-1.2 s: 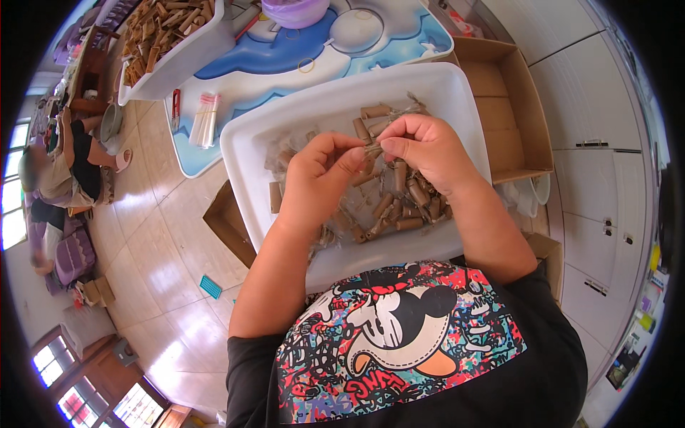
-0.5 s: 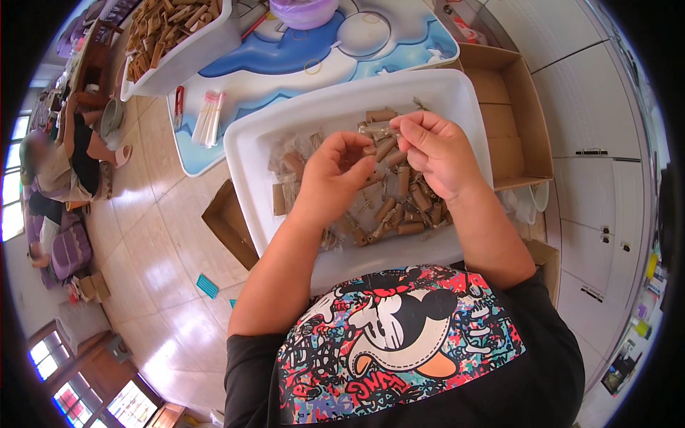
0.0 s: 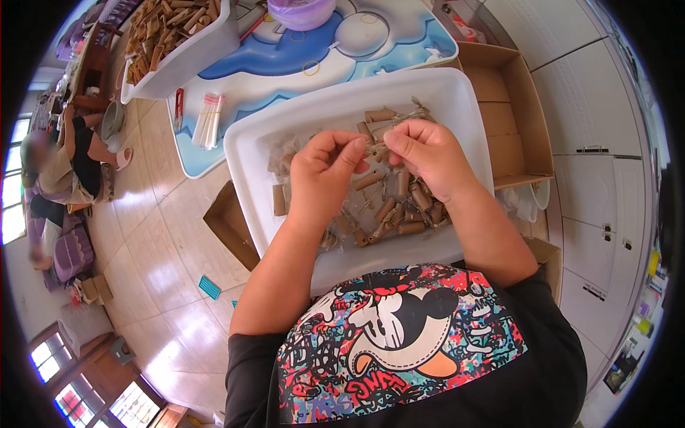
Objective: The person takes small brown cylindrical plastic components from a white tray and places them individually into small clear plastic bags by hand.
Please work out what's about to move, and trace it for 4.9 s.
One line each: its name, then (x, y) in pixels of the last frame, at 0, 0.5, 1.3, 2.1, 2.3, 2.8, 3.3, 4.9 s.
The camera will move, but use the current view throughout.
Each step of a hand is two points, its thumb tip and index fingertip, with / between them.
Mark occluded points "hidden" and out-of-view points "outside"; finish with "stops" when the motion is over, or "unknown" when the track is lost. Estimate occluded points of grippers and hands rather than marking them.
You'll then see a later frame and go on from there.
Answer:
brown cylindrical component with cord: (379, 153) (394, 154) (367, 161) (367, 140) (367, 140) (368, 136) (403, 113) hidden
small clear plastic bag: hidden hidden hidden hidden hidden hidden (329, 155) (343, 174)
stack of clear bags with pink strips: (208, 120) (208, 120) (208, 120) (226, 122) (224, 123) (217, 124) stops
left hand: (362, 142)/(364, 138) (392, 174)/(385, 148) (353, 145)/(366, 144) (202, 135)/(202, 130) (197, 137)/(198, 131) (190, 152)/(187, 153) (316, 158)/(309, 162) (344, 157)/(355, 149)
right hand: (390, 137)/(385, 142) (406, 122)/(396, 130) (380, 161)/(371, 141) (384, 145)/(380, 127) (385, 147)/(380, 127) (384, 145)/(380, 126) (419, 129)/(425, 107) (365, 174)/(365, 165)

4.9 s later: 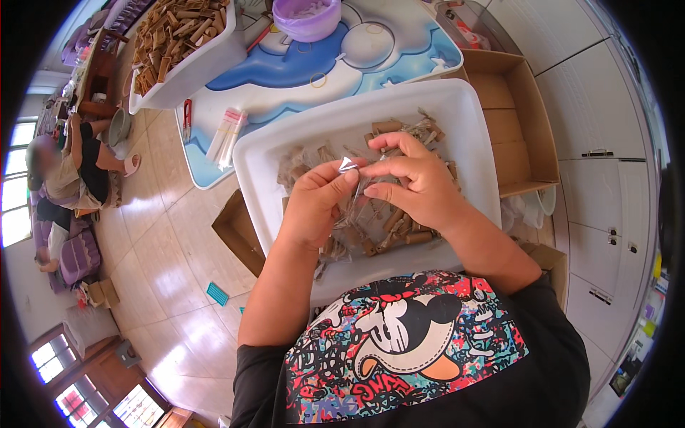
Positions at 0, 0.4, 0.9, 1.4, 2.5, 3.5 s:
brown cylindrical component with cord: hidden (365, 188) (381, 199) (366, 185) (344, 182) (368, 162)
small clear plastic bag: (351, 187) (365, 182) (380, 195) (366, 177) (344, 179) (370, 164)
left hand: (352, 171)/(362, 163) (356, 167)/(364, 158) (375, 182)/(382, 175) (347, 166)/(352, 159) (326, 162)/(307, 137) (364, 178)/(365, 155)
right hand: (372, 187)/(372, 178) (380, 178)/(381, 173) (377, 161)/(379, 159) (388, 154)/(381, 151) (379, 155)/(380, 164) (410, 131)/(396, 136)

